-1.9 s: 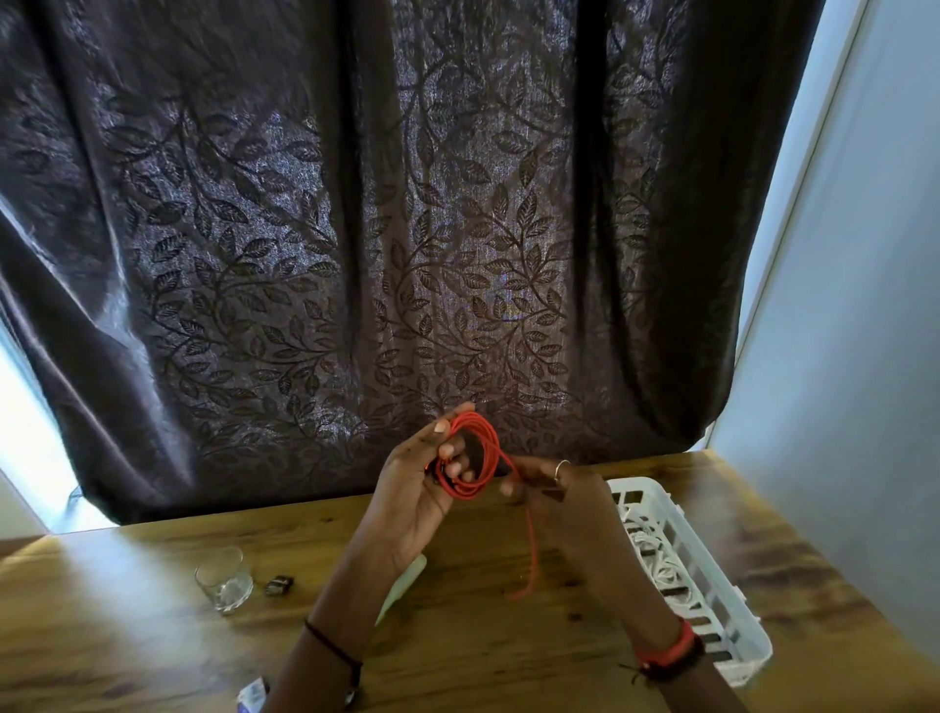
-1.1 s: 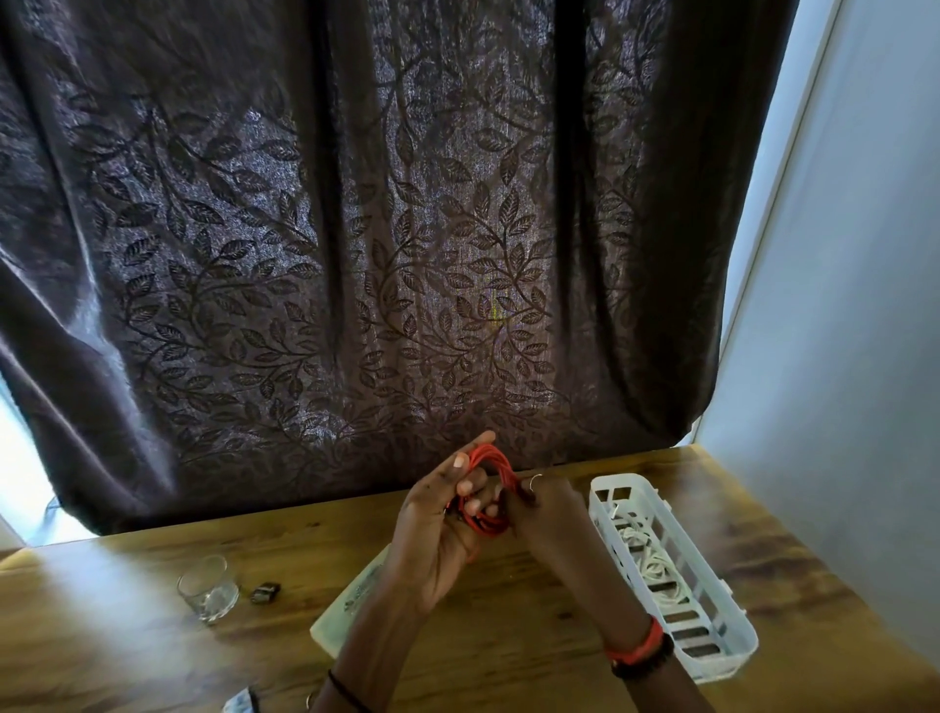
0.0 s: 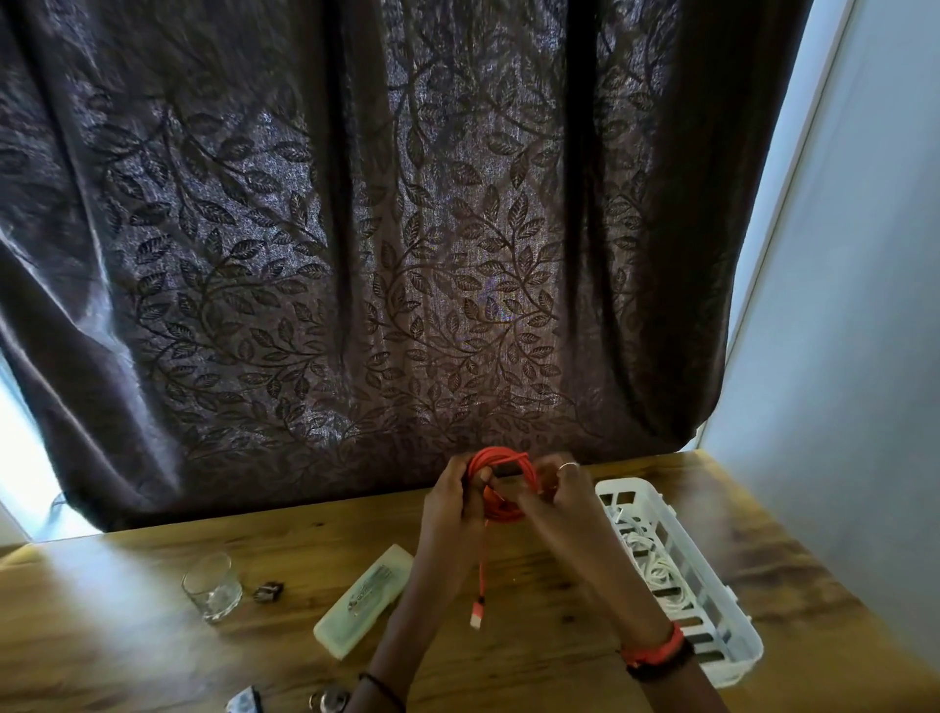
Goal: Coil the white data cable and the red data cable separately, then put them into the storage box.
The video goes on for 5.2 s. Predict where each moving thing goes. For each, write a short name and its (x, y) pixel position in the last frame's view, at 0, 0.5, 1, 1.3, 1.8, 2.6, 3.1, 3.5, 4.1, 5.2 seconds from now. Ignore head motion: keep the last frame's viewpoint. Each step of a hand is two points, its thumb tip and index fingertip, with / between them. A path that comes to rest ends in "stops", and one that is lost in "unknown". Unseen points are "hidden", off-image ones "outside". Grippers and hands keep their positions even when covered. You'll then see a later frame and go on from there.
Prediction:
red data cable: (501, 484) (502, 482) (484, 478) (492, 477) (503, 488) (518, 501) (513, 497) (514, 510) (505, 527) (492, 514)
left hand: (478, 470)/(488, 459) (475, 472)/(475, 457) (459, 473)/(458, 459) (486, 481)/(490, 476) (499, 501)/(511, 498) (502, 513)/(520, 501) (503, 517)/(469, 461) (530, 512)/(487, 435) (480, 513)/(497, 475) (470, 503)/(475, 491)
right hand: (501, 478)/(524, 479) (533, 482)/(530, 494) (547, 487)/(545, 497) (550, 473)/(549, 472) (522, 479)/(544, 462) (528, 519)/(526, 443) (535, 494)/(537, 468) (531, 497)/(510, 474) (523, 511)/(515, 496) (497, 505)/(499, 500)

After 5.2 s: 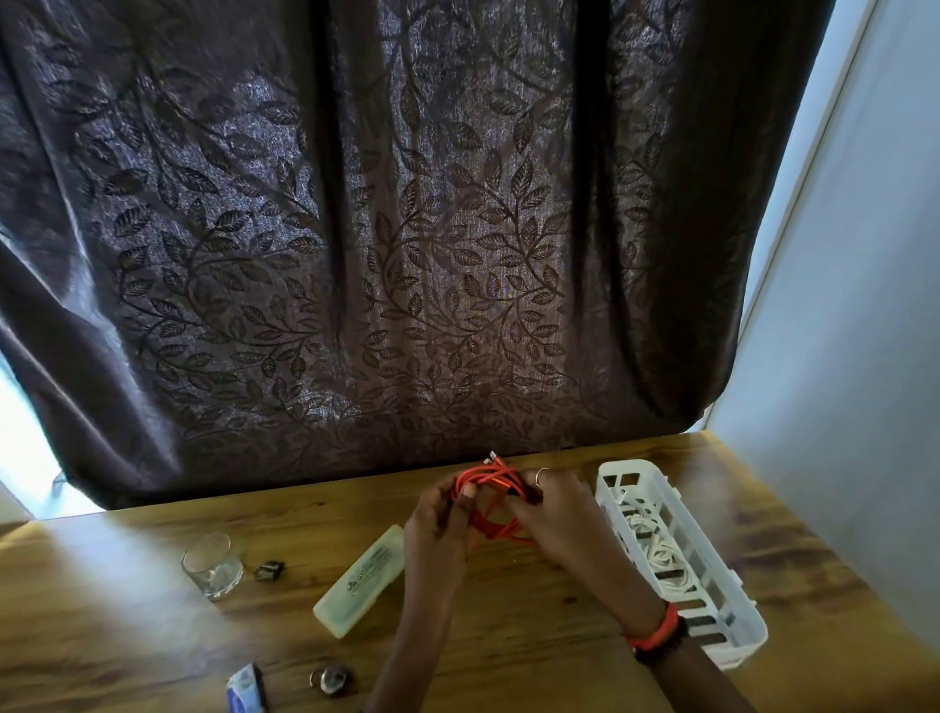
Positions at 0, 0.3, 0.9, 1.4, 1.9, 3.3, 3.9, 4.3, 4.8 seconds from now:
red data cable: (492, 498) (500, 508) (510, 492) (499, 487) (486, 499) (515, 512) (505, 533) (498, 515) (477, 507)
left hand: (469, 488)/(475, 476) (471, 511)/(482, 488) (484, 501)/(490, 484) (499, 512)/(486, 505) (482, 520)/(475, 526) (494, 496)/(502, 468) (495, 503)/(503, 497) (485, 493)/(496, 481) (461, 486)/(469, 475)
right hand: (497, 490)/(500, 484) (509, 508)/(502, 501) (505, 506)/(504, 497) (522, 464)/(515, 452) (506, 473)/(518, 466) (511, 485)/(500, 470) (523, 475)/(513, 477) (516, 471)/(505, 466) (491, 506)/(490, 466)

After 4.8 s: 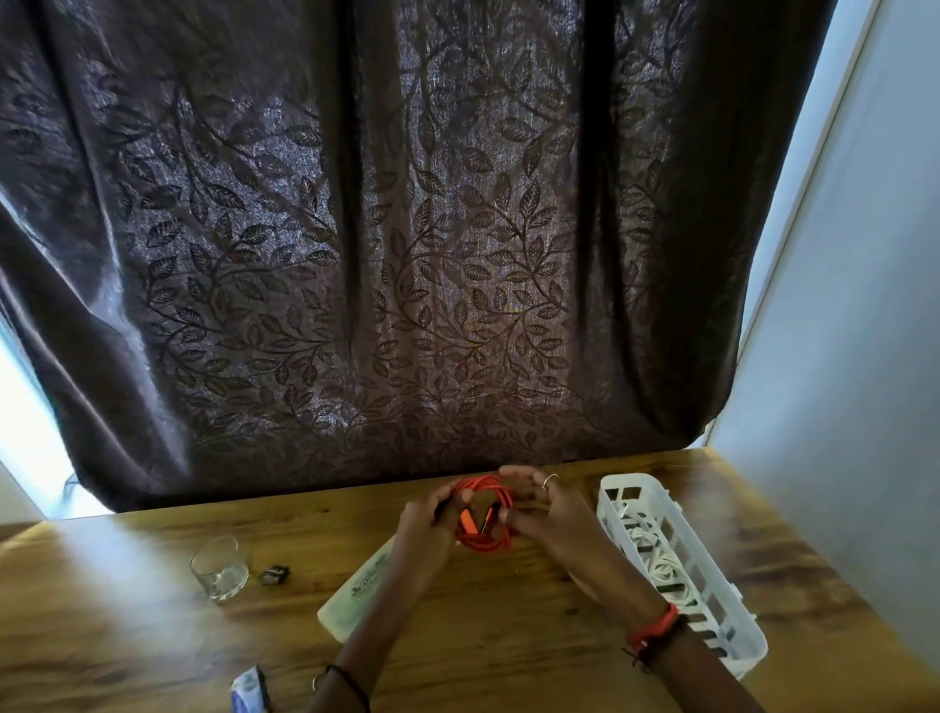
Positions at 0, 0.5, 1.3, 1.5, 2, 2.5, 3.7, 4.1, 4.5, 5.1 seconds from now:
red data cable: (482, 513) (492, 507) (501, 511) (502, 519) (501, 521) (511, 527) (698, 559) (697, 581) (695, 601) (693, 631)
left hand: (466, 492)/(474, 482) (469, 485)/(487, 451) (482, 504)/(492, 458) (482, 502)/(502, 465) (491, 494)/(497, 479) (500, 500)/(513, 481) (640, 544)/(630, 534) (649, 564)/(642, 558) (651, 560)/(643, 548) (653, 563)/(628, 544)
right hand: (495, 512)/(496, 473) (490, 525)/(496, 466) (522, 492)/(513, 482) (515, 499)/(519, 495) (507, 503)/(515, 494) (531, 513)/(534, 510) (705, 530)/(683, 522) unknown

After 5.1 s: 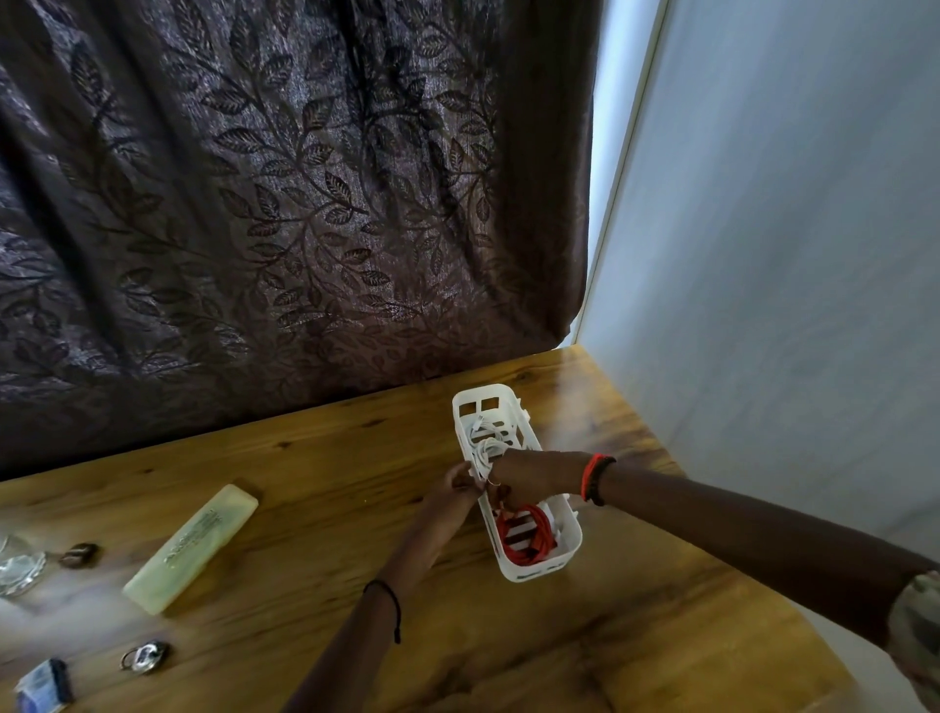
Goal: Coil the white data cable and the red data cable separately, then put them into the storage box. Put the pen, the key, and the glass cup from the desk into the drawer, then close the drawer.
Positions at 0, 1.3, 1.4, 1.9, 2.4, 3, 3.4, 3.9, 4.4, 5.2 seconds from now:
red data cable: (524, 534) (535, 539) (535, 539) (594, 522) (641, 482) (652, 458) stops
white slotted storage basket: (515, 482) (520, 488) (525, 489) (576, 472) (618, 440) (611, 422) (617, 417) (626, 414) stops
left hand: (488, 479)/(472, 460) (494, 491)/(506, 489) (497, 491)/(508, 489) (551, 471)/(562, 474) (604, 439)/(617, 440) (597, 423)/(607, 427) (609, 420)/(615, 424) (539, 445)/(522, 438) (452, 556)/(447, 539) outside
right hand: (510, 494)/(498, 488) (558, 485)/(550, 479) (565, 486)/(556, 479) (628, 468)/(618, 465) (667, 435)/(654, 431) (661, 434)/(652, 409) (648, 443)/(641, 415) (615, 458)/(607, 441) (570, 563)/(549, 536) outside

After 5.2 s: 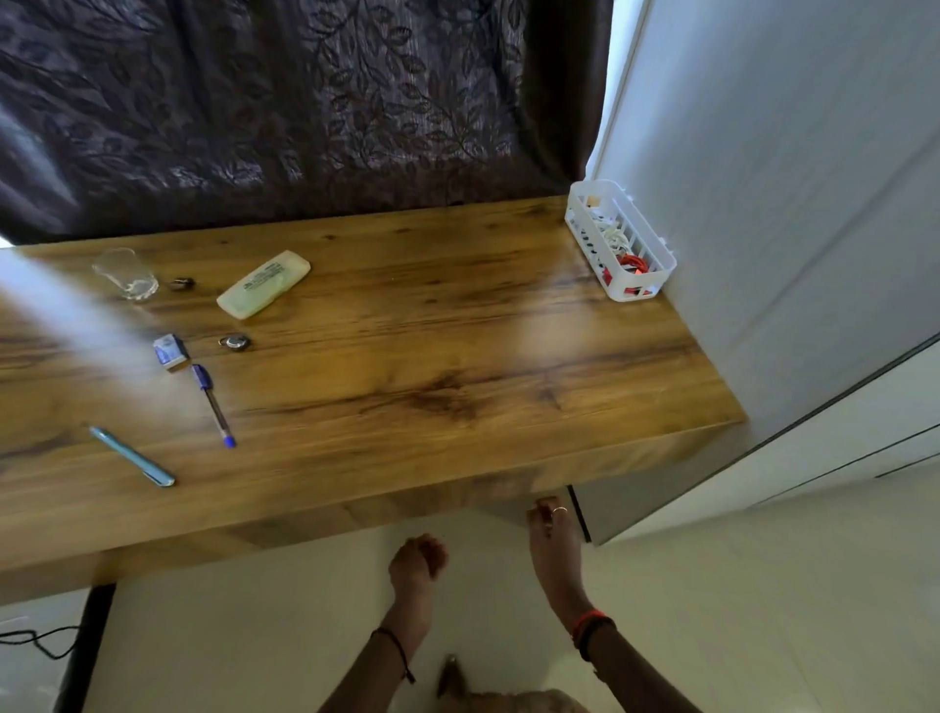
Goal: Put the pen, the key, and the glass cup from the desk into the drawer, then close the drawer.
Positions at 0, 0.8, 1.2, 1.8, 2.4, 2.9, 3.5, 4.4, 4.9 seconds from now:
wooden desk drawer: (463, 495) (463, 495) (471, 521) (480, 518) (487, 522) (489, 534) (500, 551) (529, 565) (539, 566)
left hand: (412, 542)/(431, 540) (343, 524)/(389, 507) (382, 557)/(407, 555) (430, 516)/(420, 534) (432, 547)/(416, 578) (444, 590)/(422, 623) (465, 681)/(445, 677) outside (174, 461)/(194, 463)
right hand: (532, 515)/(529, 519) (573, 473)/(527, 481) (573, 514)/(540, 528) (503, 498)/(505, 500) (490, 550)/(513, 544) (499, 594)/(531, 578) (518, 700)/(514, 608) outside/(523, 661) (335, 482)/(325, 481)

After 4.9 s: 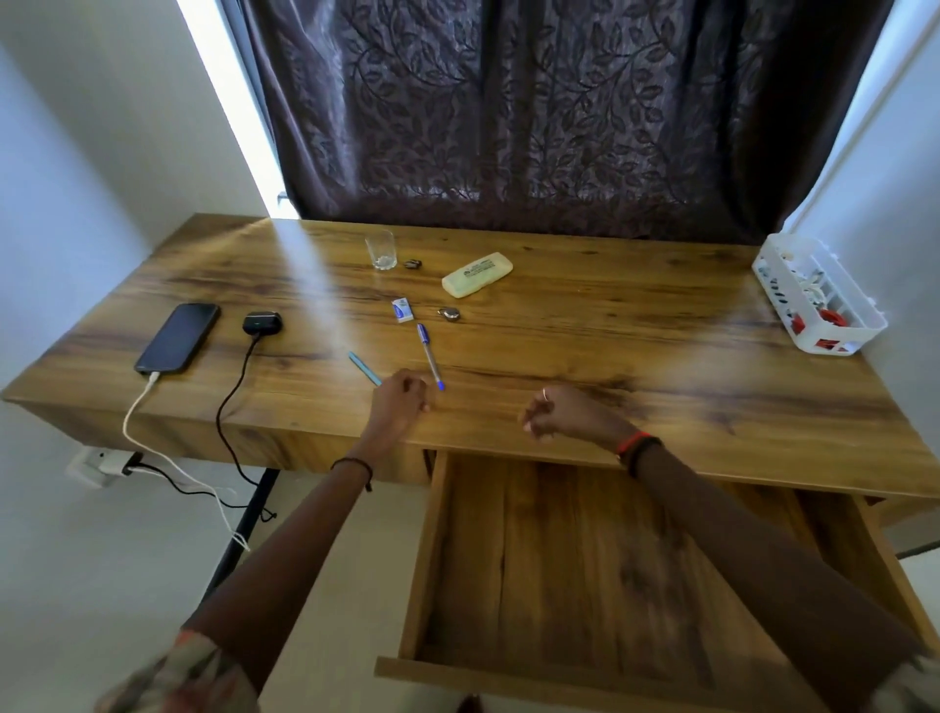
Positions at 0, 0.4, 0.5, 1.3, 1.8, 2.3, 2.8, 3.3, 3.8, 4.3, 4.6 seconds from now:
teal pen: (370, 373) (370, 373) (373, 378) (460, 421) (488, 541) (486, 541) (486, 550) stops
blue-capped ballpoint pen: (430, 356) (430, 356) (430, 356) (501, 404) (533, 540) (531, 553) stops
small blue and white box: (402, 310) (402, 310) (402, 310) (402, 310) (402, 310) (402, 310) (402, 310) (402, 310) (407, 314) (412, 318) (441, 344)
round metal keychain: (449, 313) (449, 313) (449, 313) (449, 313) (449, 313) (449, 313) (449, 313) (449, 313) (447, 314) (456, 330) (494, 364)
left hand: (418, 381)/(426, 388) (382, 372)/(362, 389) (382, 375)/(371, 394) (460, 435)/(458, 436) (487, 544)/(488, 546) (489, 544)/(483, 539) (517, 503)/(509, 513) (419, 330)/(420, 321) (420, 329)/(408, 300) (413, 328)/(399, 304) (447, 358)/(438, 336)
right hand: (531, 429)/(524, 426) (444, 365)/(459, 366) (427, 364)/(448, 369) (491, 435)/(494, 435) (536, 566)/(538, 573) (532, 571)/(534, 575) (531, 546)/(535, 548) (512, 365)/(509, 367) (468, 317)/(439, 295) (465, 329)/(459, 328) (485, 369)/(488, 350)

